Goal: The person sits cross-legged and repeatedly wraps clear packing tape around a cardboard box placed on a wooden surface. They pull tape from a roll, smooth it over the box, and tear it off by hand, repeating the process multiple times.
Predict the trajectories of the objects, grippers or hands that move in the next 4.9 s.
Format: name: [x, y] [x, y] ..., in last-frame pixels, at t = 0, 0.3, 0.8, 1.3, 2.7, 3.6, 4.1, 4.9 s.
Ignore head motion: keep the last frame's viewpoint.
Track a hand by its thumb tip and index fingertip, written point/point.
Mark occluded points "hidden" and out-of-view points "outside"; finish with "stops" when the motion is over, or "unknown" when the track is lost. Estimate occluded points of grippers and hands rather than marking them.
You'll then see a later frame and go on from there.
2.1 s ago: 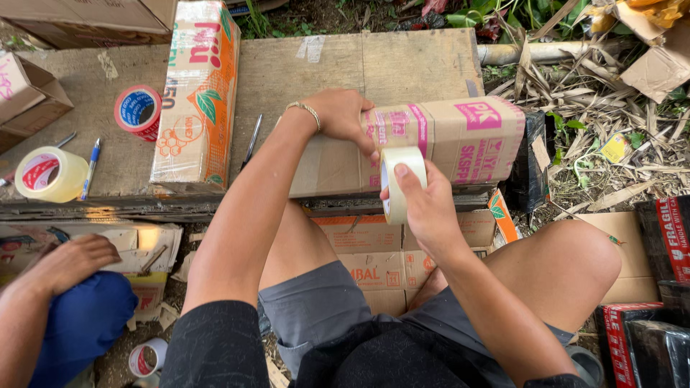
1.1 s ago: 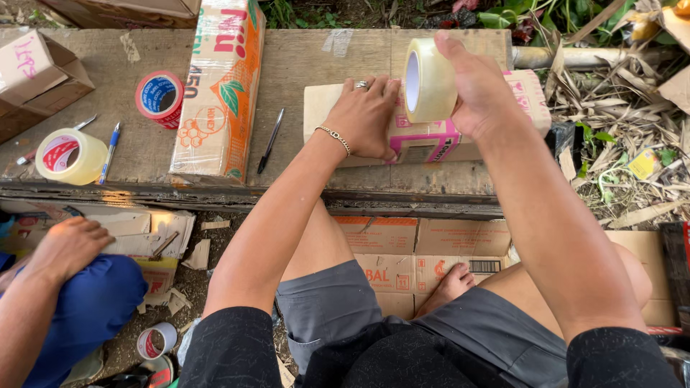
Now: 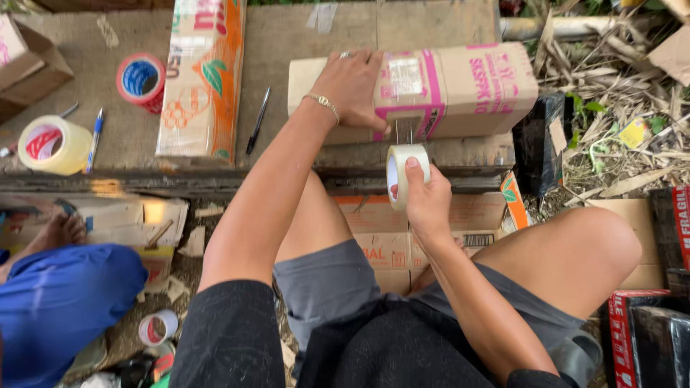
cardboard box with pink print: [413, 95] [415, 120] [416, 119] [411, 105] [418, 102] [415, 111] [411, 101] [407, 96]
clear packing tape roll: [408, 177] [414, 174] [421, 155] [425, 114] [415, 176] [421, 139] [417, 104] [409, 77]
left hand: [381, 135]/[373, 63] [381, 137]/[372, 96] [384, 117]/[412, 89] [394, 97]/[419, 66] [393, 139]/[385, 62] [384, 128]/[389, 94] [381, 107]/[412, 85] [372, 143]/[376, 60]
right hand: [414, 161]/[400, 167] [420, 156]/[404, 163] [424, 122]/[407, 145] [436, 69]/[413, 87] [423, 162]/[418, 168] [432, 107]/[414, 113] [427, 71]/[404, 88] [414, 78]/[400, 68]

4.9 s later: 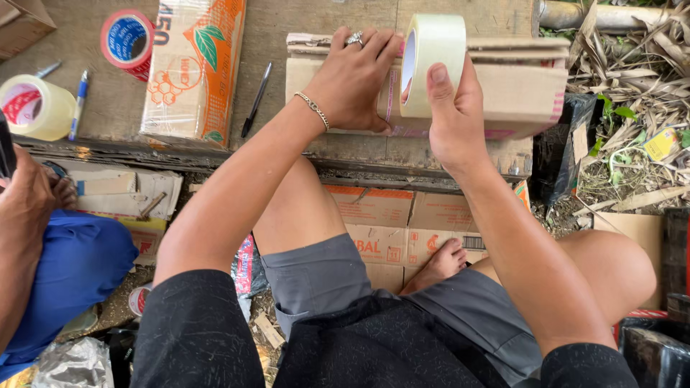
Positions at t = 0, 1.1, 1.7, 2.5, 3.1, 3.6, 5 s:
cardboard box with pink print: [427, 86] [420, 89] [426, 87] [430, 80] [413, 89] stops
clear packing tape roll: [432, 67] [412, 175] [402, 189] [396, 188] [387, 171] [397, 191] [400, 200]
left hand: [381, 135]/[394, 37] [391, 136]/[391, 37] [392, 135]/[389, 37] [391, 132]/[450, 68] [390, 168]/[369, 140] [401, 170]/[398, 143] [410, 180]/[419, 165]
right hand: [440, 70]/[423, 53] [428, 158]/[412, 161] [411, 180]/[400, 183] [390, 176]/[388, 179] [397, 177]/[391, 186] [591, 55]/[604, 57] [456, 152]/[443, 147]

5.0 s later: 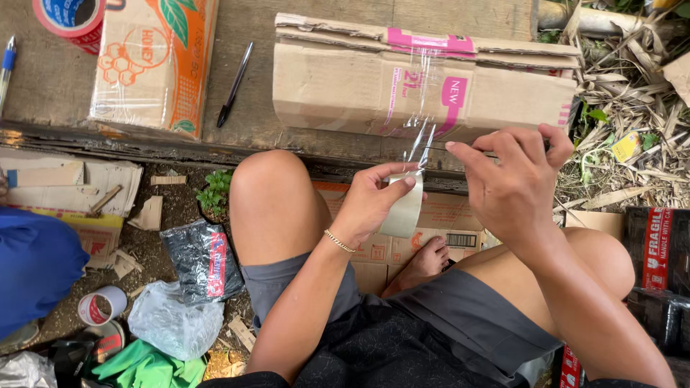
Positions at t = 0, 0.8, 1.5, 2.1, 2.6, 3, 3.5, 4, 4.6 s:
cardboard box with pink print: [425, 81] [425, 81] [425, 81] [425, 81] [425, 81] [425, 81] [425, 81] [425, 81] [408, 74]
clear packing tape roll: [402, 204] [402, 208] [400, 205] [392, 209] [399, 232] [404, 234] [413, 241] stops
small metal cutter blade: hidden [440, 159] [464, 168] [477, 161] stops
left hand: [414, 182]/[422, 166] [410, 179]/[422, 171] [405, 177]/[417, 170] [403, 186]/[415, 183] [413, 212]/[423, 212] [422, 216]/[427, 218] [430, 231]/[433, 230] [438, 240]/[439, 234] [442, 246]/[443, 242]
right hand: [471, 154]/[458, 148] [461, 170]/[458, 163] [474, 169]/[475, 151] [391, 133]/[414, 50] [404, 152]/[421, 40] [403, 147]/[413, 49] [371, 127]/[414, 42] [504, 82]/outside [479, 137]/[481, 25]

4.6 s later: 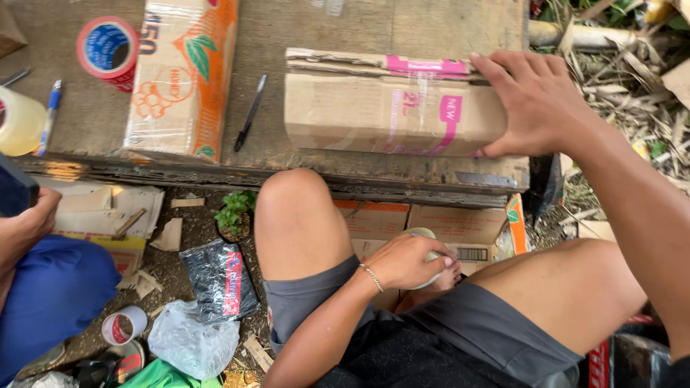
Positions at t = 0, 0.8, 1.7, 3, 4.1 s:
cardboard box with pink print: [410, 103] [392, 82] [402, 97] [414, 94] [414, 94]
clear packing tape roll: [423, 258] [426, 258] [434, 258] [458, 202] [466, 180]
left hand: [450, 263]/[452, 259] [451, 270]/[454, 259] [450, 265]/[458, 249] [459, 152]/[453, 149] [488, 35]/[476, 54]
right hand: [481, 158]/[476, 56] [451, 141]/[479, 65] [458, 143]/[465, 100] [432, 242]/[454, 205] [430, 218]/[491, 173]

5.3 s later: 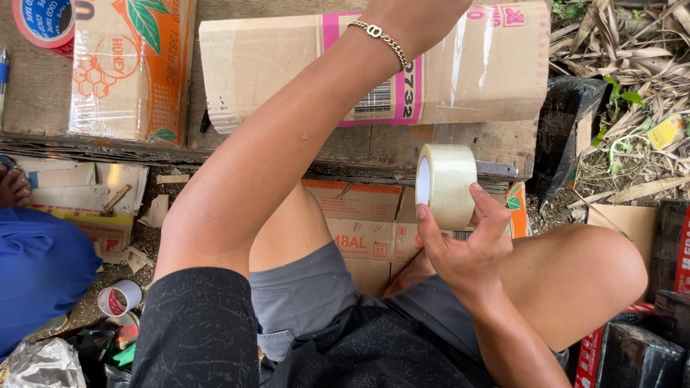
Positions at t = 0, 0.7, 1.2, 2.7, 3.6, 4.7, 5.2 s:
clear packing tape roll: [445, 186] [444, 171] [447, 171] [444, 169] [445, 161] [444, 158] [442, 156]
left hand: outside/[447, 15] outside outside outside outside [521, 2]/[444, 30] outside
right hand: [422, 207]/[478, 189] [424, 180]/[475, 151] [429, 177]/[478, 149] stops

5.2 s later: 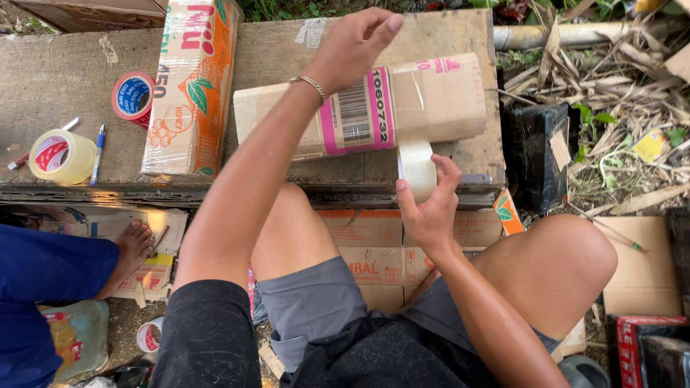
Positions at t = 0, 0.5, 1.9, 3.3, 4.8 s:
cardboard box with pink print: [360, 108] [360, 108] [341, 108] [348, 91] [345, 115]
clear packing tape roll: [416, 171] [411, 178] [414, 79] [403, 47] [414, 69]
small metal cutter blade: [473, 179] [473, 179] [473, 179] [488, 105] hidden
left hand: [398, 26]/[395, 26] [439, 34]/[421, 57] [348, 109]/[358, 57] [376, 136]/[368, 48] [379, 141]/[358, 56]
right hand: [402, 181]/[436, 159] [399, 184]/[436, 154] [413, 40]/[396, 53] [489, 118]/[499, 117] [423, 40]/[394, 49]

